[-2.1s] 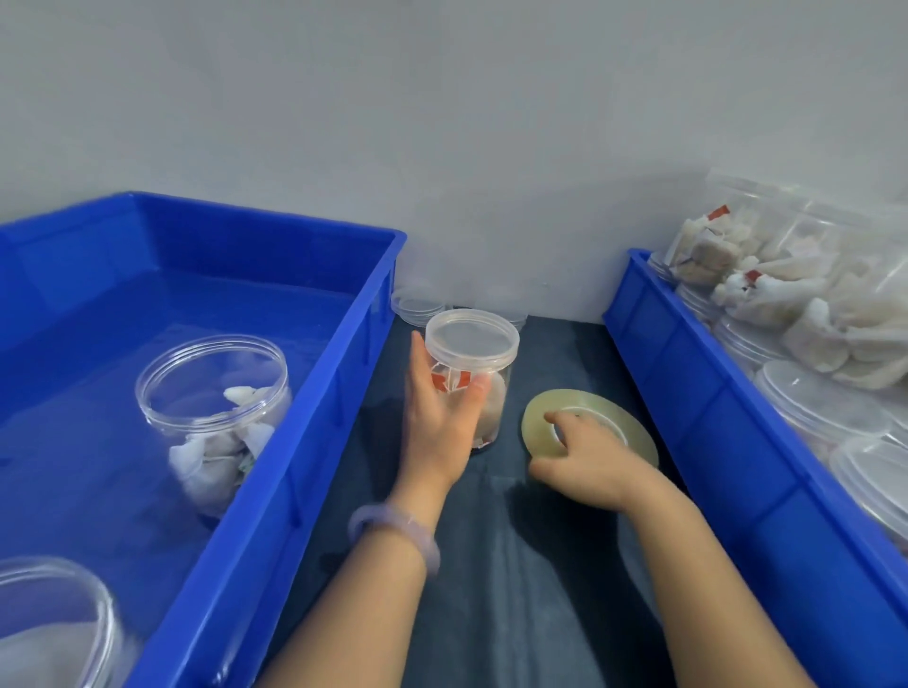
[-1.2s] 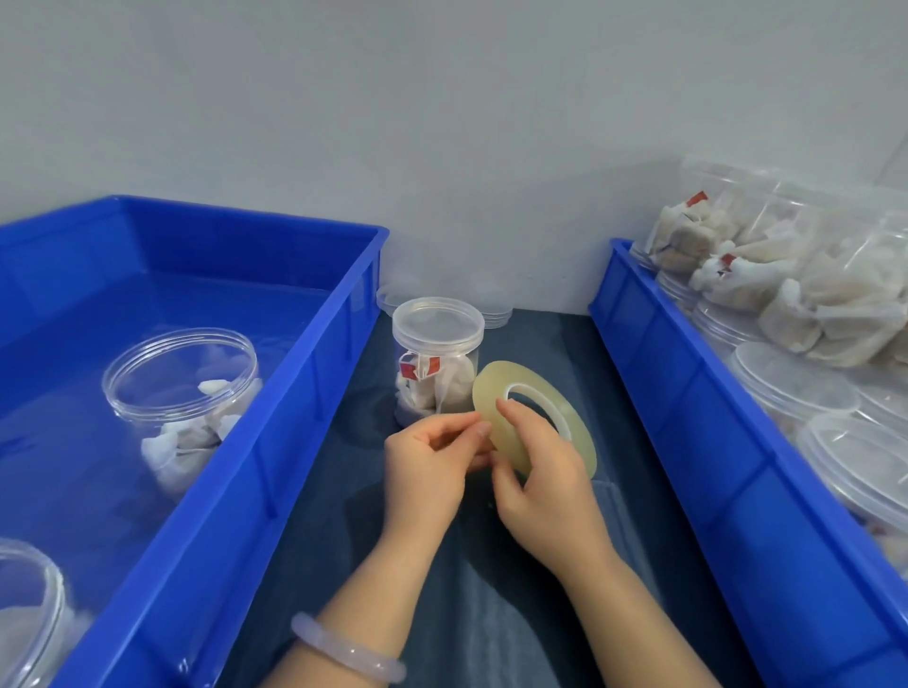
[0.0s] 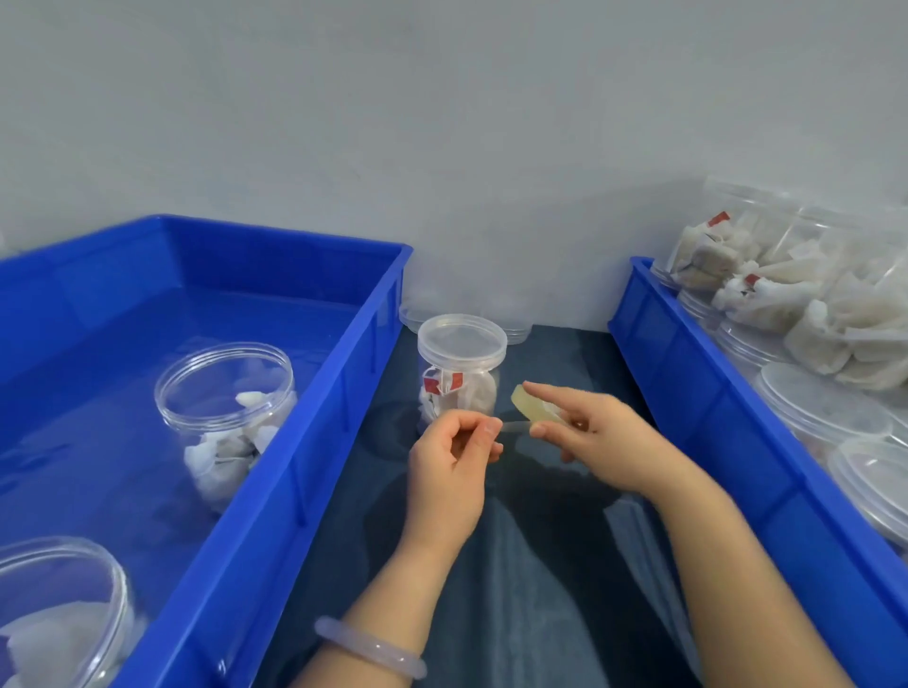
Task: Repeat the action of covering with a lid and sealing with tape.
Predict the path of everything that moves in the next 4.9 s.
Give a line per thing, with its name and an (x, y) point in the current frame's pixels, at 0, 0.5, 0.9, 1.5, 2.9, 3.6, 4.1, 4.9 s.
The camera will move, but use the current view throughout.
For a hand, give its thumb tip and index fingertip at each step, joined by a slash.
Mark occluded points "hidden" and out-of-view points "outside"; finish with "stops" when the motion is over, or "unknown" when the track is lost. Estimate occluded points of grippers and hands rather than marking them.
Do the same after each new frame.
roll of clear yellowish tape: (556, 416) (552, 385) (530, 369) (529, 371) (570, 392) (570, 394) (564, 375) (564, 371)
lidded clear jar of tea bags: (460, 376) (460, 376) (461, 373) (462, 378) (485, 416) (476, 399) (471, 409) (465, 416)
left hand: (492, 421)/(500, 432) (521, 384)/(453, 321) (513, 385)/(447, 323) (478, 361)/(447, 322) (441, 353)/(469, 340) (502, 395)/(455, 340) (474, 384)/(455, 353) (485, 374)/(463, 335)
right hand: (525, 424)/(511, 384) (524, 385)/(525, 395) (490, 375)/(491, 381) (485, 368)/(491, 377) (530, 387)/(523, 381) (526, 385)/(522, 377) (517, 369)/(523, 365) (514, 377)/(519, 354)

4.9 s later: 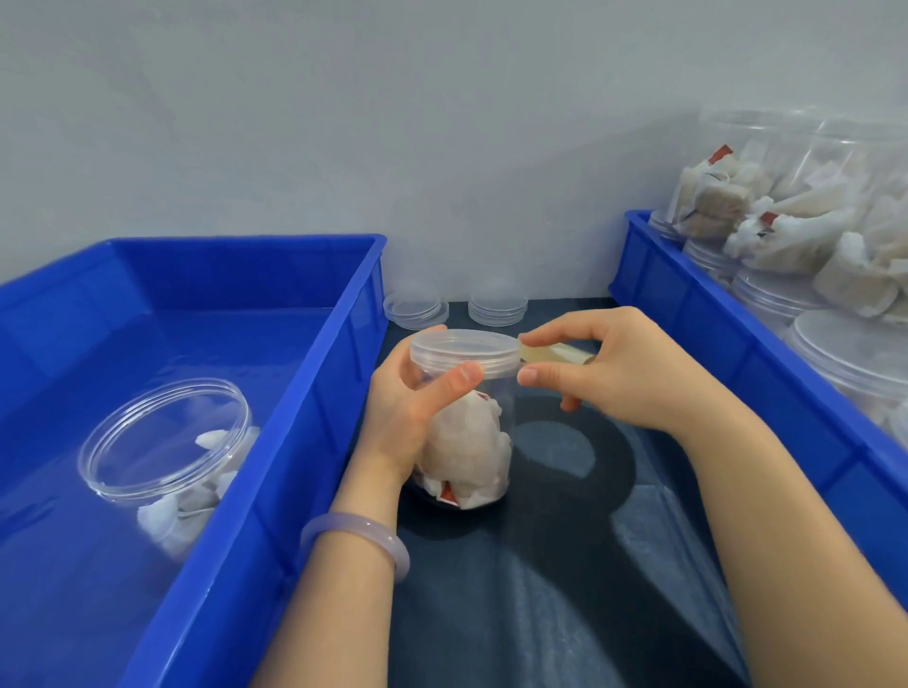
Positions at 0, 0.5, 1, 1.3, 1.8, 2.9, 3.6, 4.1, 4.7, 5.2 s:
roll of clear yellowish tape: (567, 357) (593, 407) (597, 418) (603, 420) (604, 420) (587, 431) (597, 440) (578, 424) (586, 415) (580, 405)
lidded clear jar of tea bags: (464, 420) (466, 412) (458, 429) (470, 433) (459, 421) (463, 425) (473, 435) (470, 435) stops
left hand: (477, 374)/(451, 328) (535, 395)/(436, 295) (479, 379)/(454, 328) (513, 399)/(456, 314) (500, 349)/(441, 306) (486, 381)/(471, 334) (504, 415)/(523, 350) (516, 426)/(518, 359) (540, 416)/(511, 325) (548, 428)/(528, 344)
right hand: (512, 372)/(514, 343) (492, 378)/(488, 352) (498, 388)/(495, 366) (498, 391)/(491, 364) (503, 381)/(506, 370) (482, 384)/(487, 354) (500, 454)/(518, 342) (508, 461)/(519, 405) (510, 422)/(501, 351) (505, 403)/(490, 341)

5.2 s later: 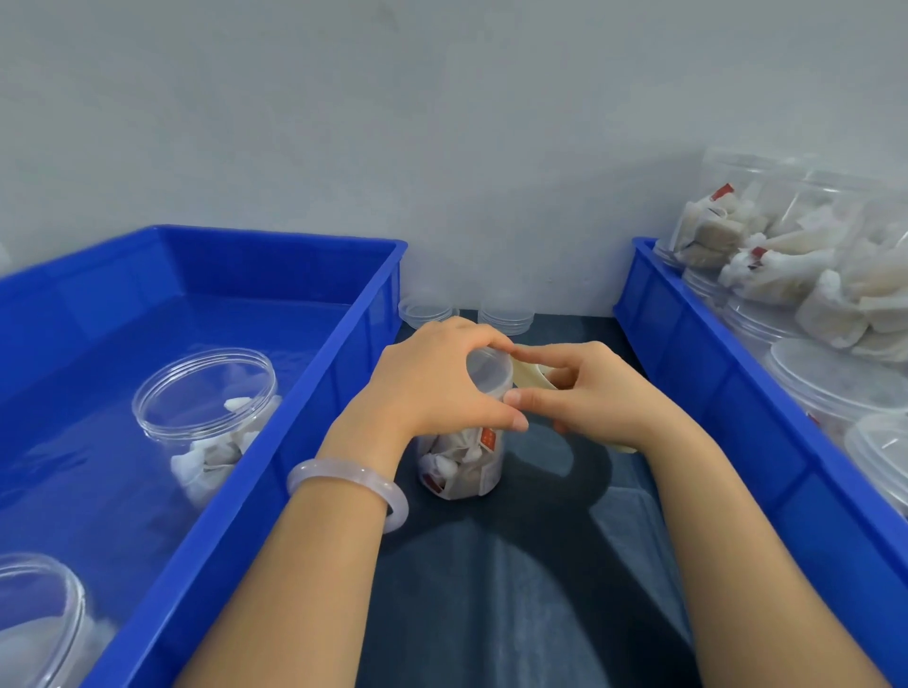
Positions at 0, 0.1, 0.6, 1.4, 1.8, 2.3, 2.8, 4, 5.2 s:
roll of clear yellowish tape: (567, 403) (563, 407) (571, 412) (573, 420) (567, 411) (571, 399) (570, 416) (566, 416) (555, 402)
left hand: (537, 421)/(526, 346) (538, 422)/(528, 349) (518, 413)/(516, 362) (522, 423)/(519, 370) (516, 418)/(513, 360) (522, 392)/(520, 343) (531, 423)/(530, 380) (539, 414)/(522, 354) (513, 426)/(493, 332)
right hand: (500, 394)/(492, 341) (496, 396)/(492, 342) (513, 387)/(498, 354) (509, 388)/(486, 365) (505, 386)/(500, 351) (508, 385)/(517, 345) (498, 398)/(495, 352) (510, 407)/(502, 354) (502, 418)/(494, 338)

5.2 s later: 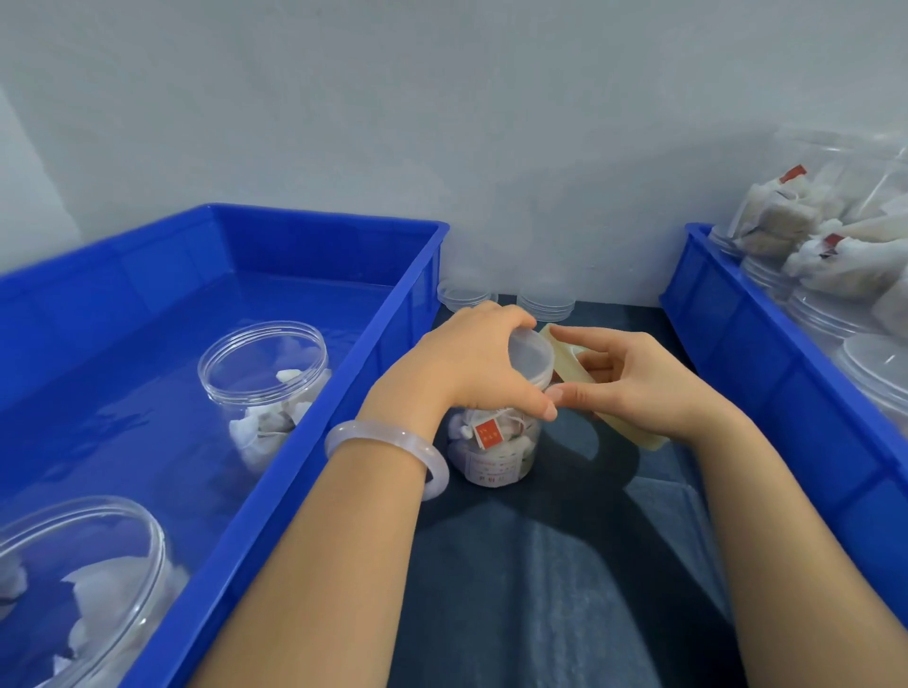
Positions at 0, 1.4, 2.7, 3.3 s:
roll of clear yellowish tape: (603, 387) (637, 391) (629, 434) (629, 434)
lidded clear jar of tea bags: (497, 409) (514, 407) (505, 392) (528, 400)
left hand: (557, 410)/(539, 314) (565, 382)/(554, 347) (519, 274)/(513, 327) (504, 308)/(512, 310)
right hand: (549, 401)/(539, 321) (558, 379)/(570, 354) (528, 296)/(520, 297) (552, 309)/(526, 313)

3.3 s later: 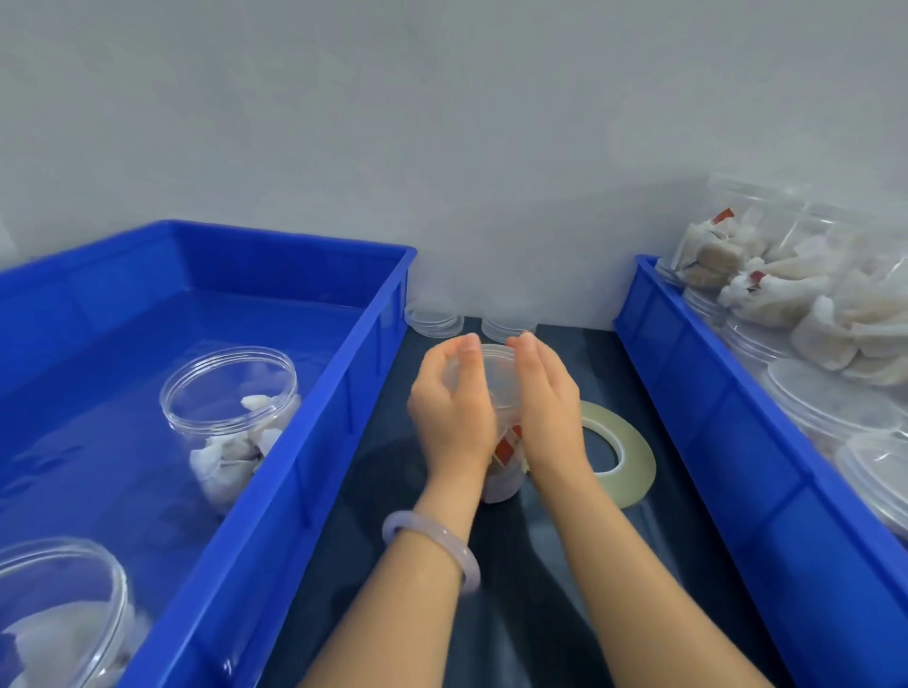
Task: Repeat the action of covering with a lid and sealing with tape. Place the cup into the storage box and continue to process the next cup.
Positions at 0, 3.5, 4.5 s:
left hand: (472, 336)/(479, 337) outside outside
right hand: (517, 337)/(492, 339) outside outside

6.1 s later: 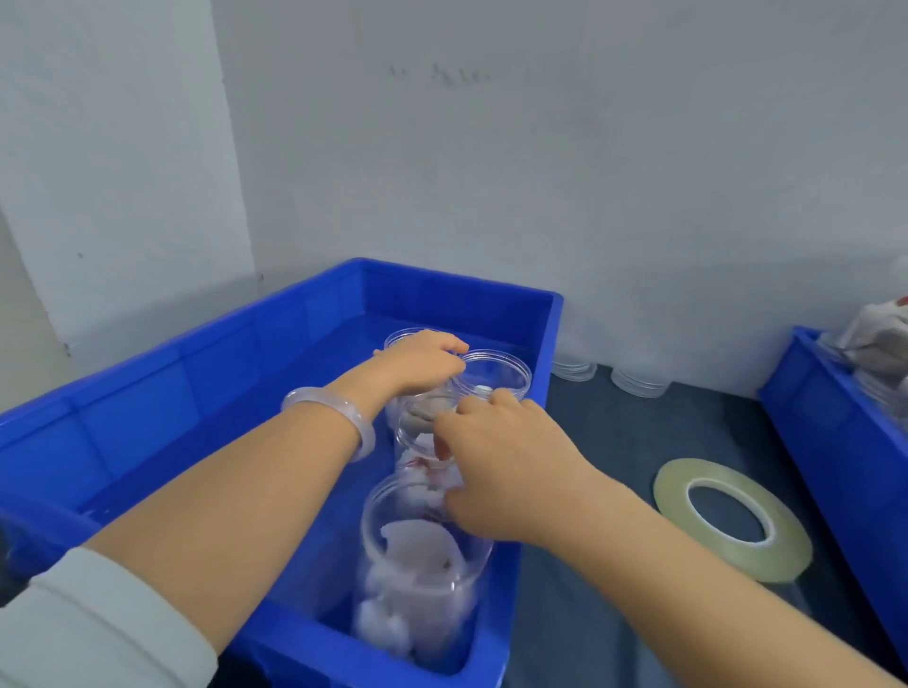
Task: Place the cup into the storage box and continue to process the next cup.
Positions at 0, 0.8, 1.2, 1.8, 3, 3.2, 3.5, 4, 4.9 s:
clear jar of white tea bags: (491, 383) (491, 383) (504, 391) (666, 446) (635, 429) (633, 426) (635, 437) (639, 457) (637, 460)
open clear jar of tea bags: (421, 567) (423, 496) stops
clear plastic lid: hidden hidden hidden hidden (636, 378) (636, 378) (672, 349) (643, 408) (640, 415)
left hand: (461, 361)/(466, 348) (544, 363)/(580, 359) (502, 366)/(493, 378) (720, 421)/(720, 410) (682, 461)/(621, 391) (679, 457)/(622, 387) (623, 400)/(613, 384) (590, 409)/(626, 417) (579, 403)/(624, 418)
right hand: (436, 474)/(436, 436) (537, 392)/(558, 402) (566, 414)/(581, 427) (635, 466)/(641, 453) (624, 394)/(647, 384) (622, 404)/(645, 382) (651, 338)/(654, 340) (609, 422)/(613, 399) (604, 438)/(614, 390)

